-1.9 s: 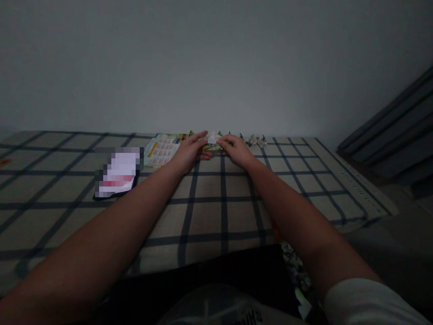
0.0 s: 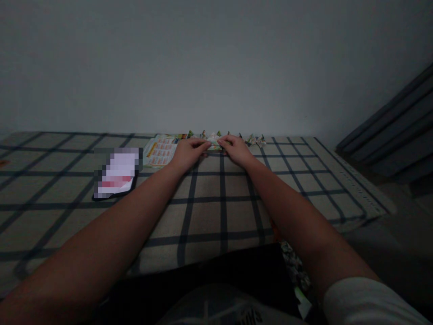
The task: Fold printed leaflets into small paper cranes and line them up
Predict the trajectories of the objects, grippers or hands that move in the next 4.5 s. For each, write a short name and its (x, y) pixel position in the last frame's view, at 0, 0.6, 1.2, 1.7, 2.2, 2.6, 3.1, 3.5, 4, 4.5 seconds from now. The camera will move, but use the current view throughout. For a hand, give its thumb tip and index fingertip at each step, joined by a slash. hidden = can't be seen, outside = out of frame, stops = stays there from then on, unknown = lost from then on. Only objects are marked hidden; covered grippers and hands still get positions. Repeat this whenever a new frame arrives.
partly folded green and white leaflet: (214, 143) (211, 147) (211, 151) (217, 152) (217, 151) (217, 151) (217, 152) (215, 148) (214, 145) (212, 141)
left hand: (211, 144)/(211, 144) (216, 148)/(214, 144) (213, 147)/(209, 150) (218, 153)/(215, 155) (218, 152)/(215, 154) (220, 151)/(216, 153) (220, 150)/(215, 153) (217, 147)/(214, 148) (215, 144)/(210, 149) (213, 144)/(208, 148)
right hand: (217, 140)/(217, 145) (214, 147)/(213, 149) (214, 141)/(217, 147) (216, 137)/(219, 143) (214, 140)/(216, 146) (213, 143)/(216, 149) (211, 146)/(215, 149) (211, 144)/(220, 150) (211, 147)/(221, 153) (211, 151)/(216, 154)

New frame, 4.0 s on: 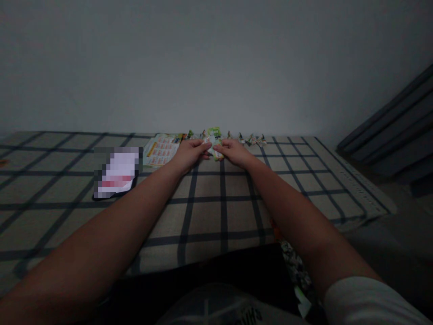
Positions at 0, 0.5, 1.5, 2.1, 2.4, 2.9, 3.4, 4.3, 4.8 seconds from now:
partly folded green and white leaflet: (214, 144) (212, 141) (206, 137) (207, 139) (210, 138) (213, 137) (214, 142) (214, 151) (217, 152)
left hand: (215, 144)/(210, 148) (214, 144)/(209, 147) (212, 140)/(207, 144) (215, 144)/(213, 140) (210, 140)/(205, 130) (210, 139)/(208, 141) (214, 143)/(212, 136) (219, 151)/(214, 156) (221, 153)/(212, 161)
right hand: (211, 147)/(221, 152) (211, 150)/(216, 153) (212, 142)/(215, 146) (217, 139)/(216, 139) (219, 135)/(220, 136) (220, 134)/(221, 136) (219, 135)/(220, 137) (215, 137)/(215, 137) (215, 140)/(220, 148)

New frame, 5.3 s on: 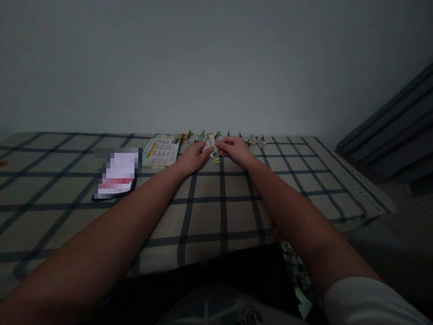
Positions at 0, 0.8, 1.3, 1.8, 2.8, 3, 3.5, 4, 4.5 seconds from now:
left hand: (214, 148)/(212, 152) (214, 149)/(211, 150) (213, 148)/(211, 148) (211, 143)/(207, 148) (201, 132)/(199, 144) (199, 131)/(199, 138) (209, 140)/(202, 147) (213, 144)/(208, 148) (212, 142)/(206, 150)

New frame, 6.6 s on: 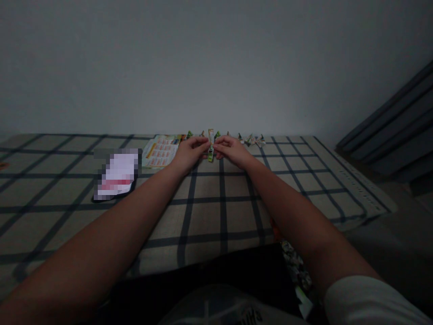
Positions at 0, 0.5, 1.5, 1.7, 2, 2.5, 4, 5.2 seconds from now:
left hand: (213, 144)/(209, 142) (216, 150)/(214, 142) (205, 142)/(208, 139) (209, 141)/(205, 135) (211, 145)/(206, 134) (212, 141)/(209, 146) (210, 144)/(211, 139) (210, 140)/(210, 145)

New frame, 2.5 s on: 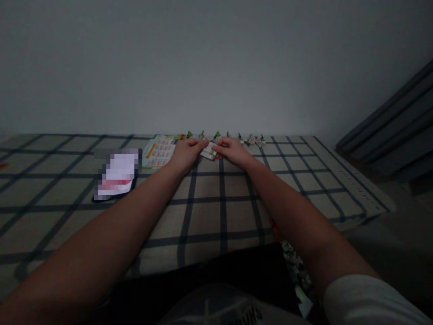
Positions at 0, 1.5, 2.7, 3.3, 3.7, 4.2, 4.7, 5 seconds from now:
partly folded green and white leaflet: (209, 151) (215, 140) stops
left hand: (211, 141)/(208, 146) (210, 144)/(211, 139) (209, 140)/(209, 145) (213, 142)/(209, 149) (216, 147)/(213, 149) (216, 148)/(213, 154) (218, 150)/(214, 155) (216, 149)/(210, 156)
right hand: (210, 148)/(214, 150) (215, 139)/(219, 141) (214, 140)/(219, 144) (212, 144)/(215, 146) (214, 144)/(216, 147) (214, 148)/(214, 148) (214, 146)/(217, 150) (214, 141)/(218, 146)

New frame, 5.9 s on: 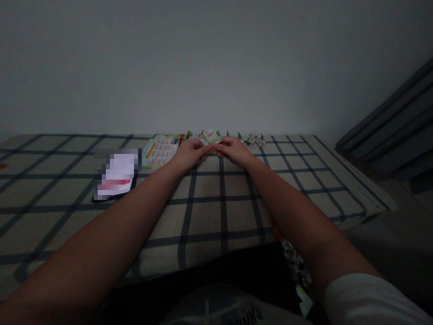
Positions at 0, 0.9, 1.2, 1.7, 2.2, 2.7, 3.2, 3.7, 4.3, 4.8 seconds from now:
partly folded green and white leaflet: (210, 141) (212, 142) (212, 144) (209, 147) (212, 140) (213, 140) (213, 143) (212, 147) stops
left hand: (215, 147)/(208, 154) (208, 137)/(206, 150) (213, 142)/(209, 150) (209, 143)/(208, 138) (210, 140)/(209, 138) (210, 138)/(209, 140) (208, 140)/(207, 142) (214, 143)/(210, 138) (212, 143)/(208, 142) (213, 145)/(208, 144)
right hand: (211, 145)/(214, 148) (214, 146)/(215, 148) (213, 147)/(215, 148) (211, 148)/(209, 144) (215, 136)/(216, 141) (216, 134)/(215, 138) (215, 136)/(216, 141) (213, 142)/(211, 138) (213, 143)/(212, 143) (213, 141)/(216, 148)

